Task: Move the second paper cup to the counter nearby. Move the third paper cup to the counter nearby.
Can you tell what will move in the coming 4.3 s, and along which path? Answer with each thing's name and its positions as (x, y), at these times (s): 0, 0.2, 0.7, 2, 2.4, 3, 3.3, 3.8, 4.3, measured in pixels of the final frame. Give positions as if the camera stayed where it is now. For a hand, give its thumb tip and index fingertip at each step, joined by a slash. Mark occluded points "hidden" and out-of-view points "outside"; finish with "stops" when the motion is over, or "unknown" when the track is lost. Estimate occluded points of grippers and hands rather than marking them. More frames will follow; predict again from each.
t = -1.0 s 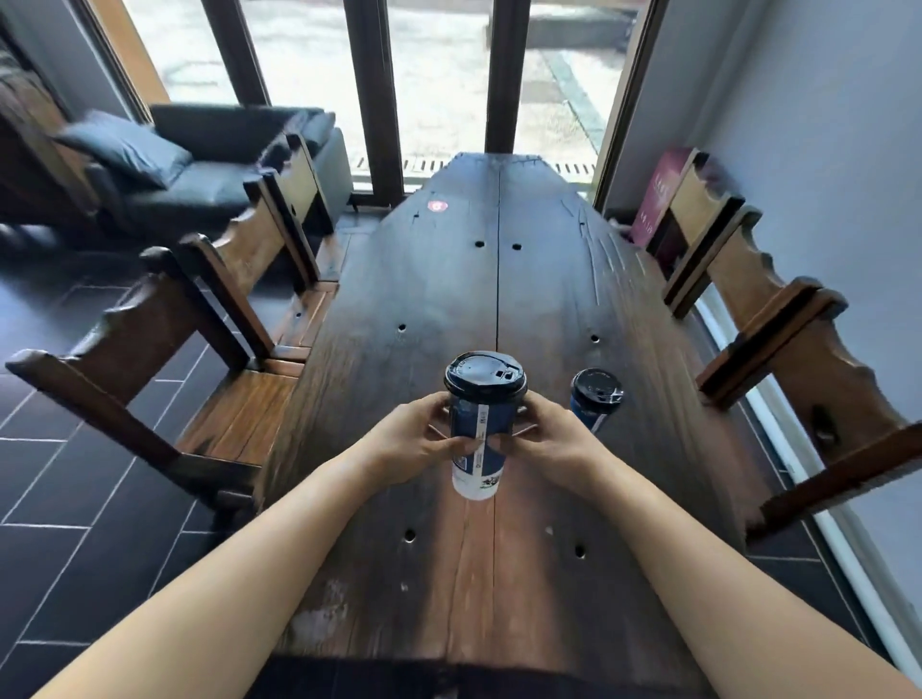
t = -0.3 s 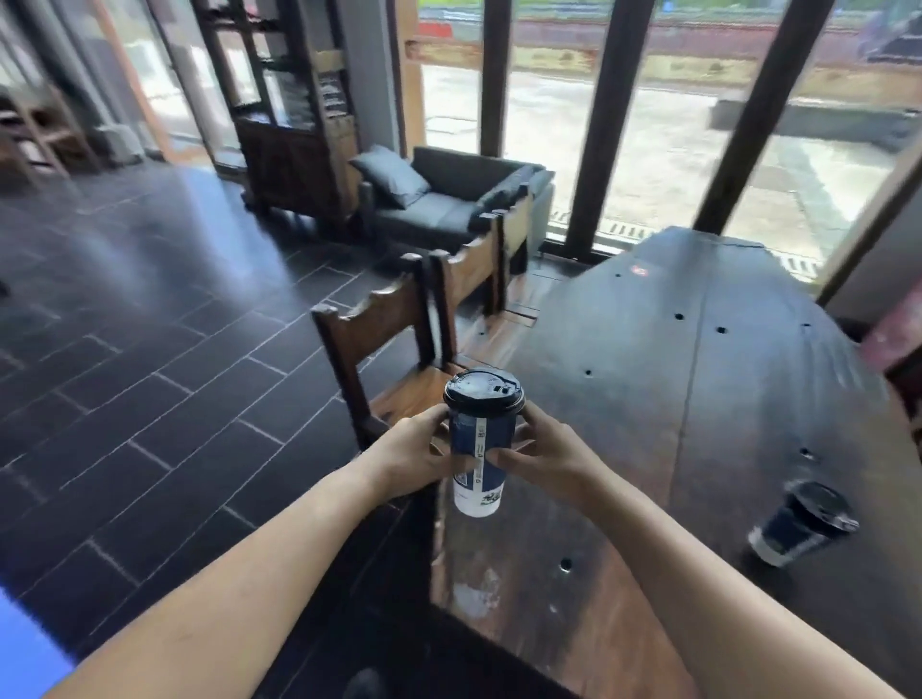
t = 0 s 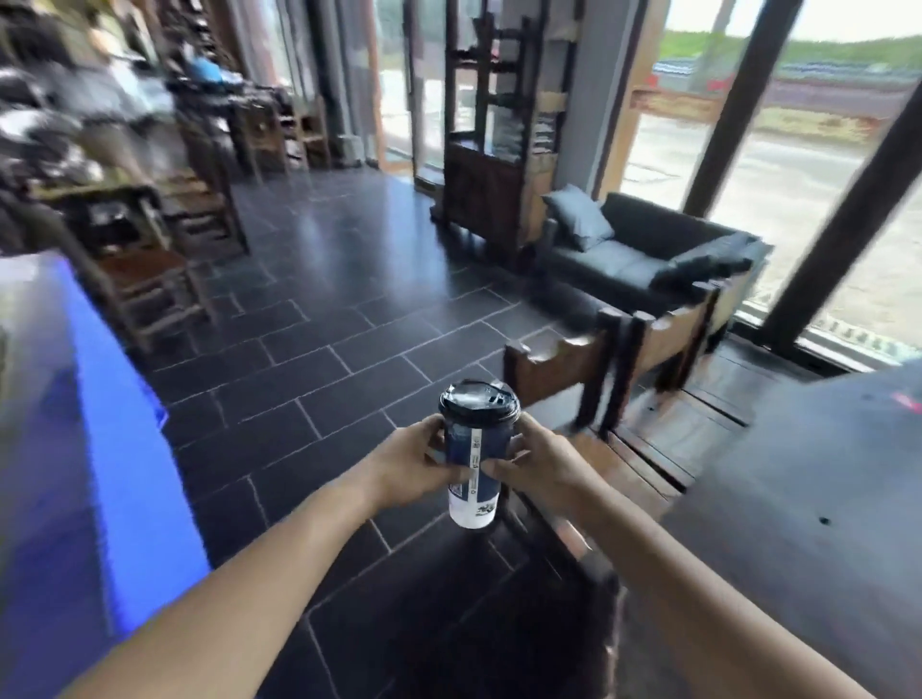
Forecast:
blue paper cup with black lid: (477, 451) (302, 399) (15, 409) outside outside stops
left hand: (472, 477)/(467, 437) (303, 421)/(296, 393) (25, 414)/outside outside outside outside outside (67, 564)/(32, 626) outside
right hand: (483, 471)/(489, 432) (313, 414)/(318, 386) (34, 412)/(35, 392) outside outside outside outside (28, 557)/outside outside

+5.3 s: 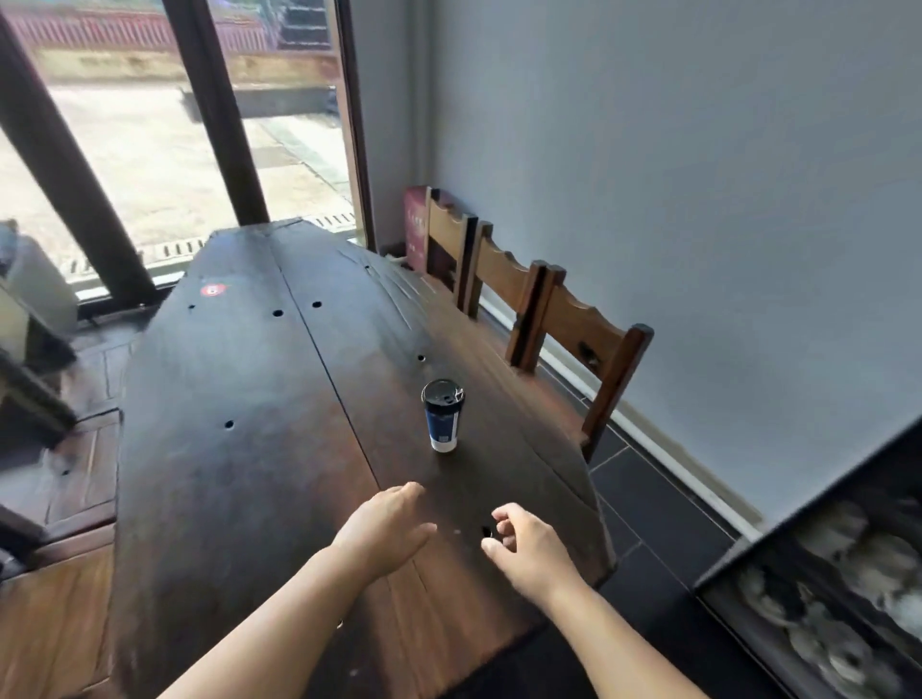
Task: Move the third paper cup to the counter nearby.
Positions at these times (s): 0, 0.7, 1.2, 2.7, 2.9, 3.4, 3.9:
blue paper cup with black lid: (442, 415) (444, 409) (461, 425) hidden hidden hidden hidden
left hand: (433, 523)/(421, 493) (452, 421)/(435, 413) (471, 437)/(450, 428) unknown
right hand: (484, 543)/(492, 520) (463, 427)/(451, 395) (479, 431)/(475, 416) unknown

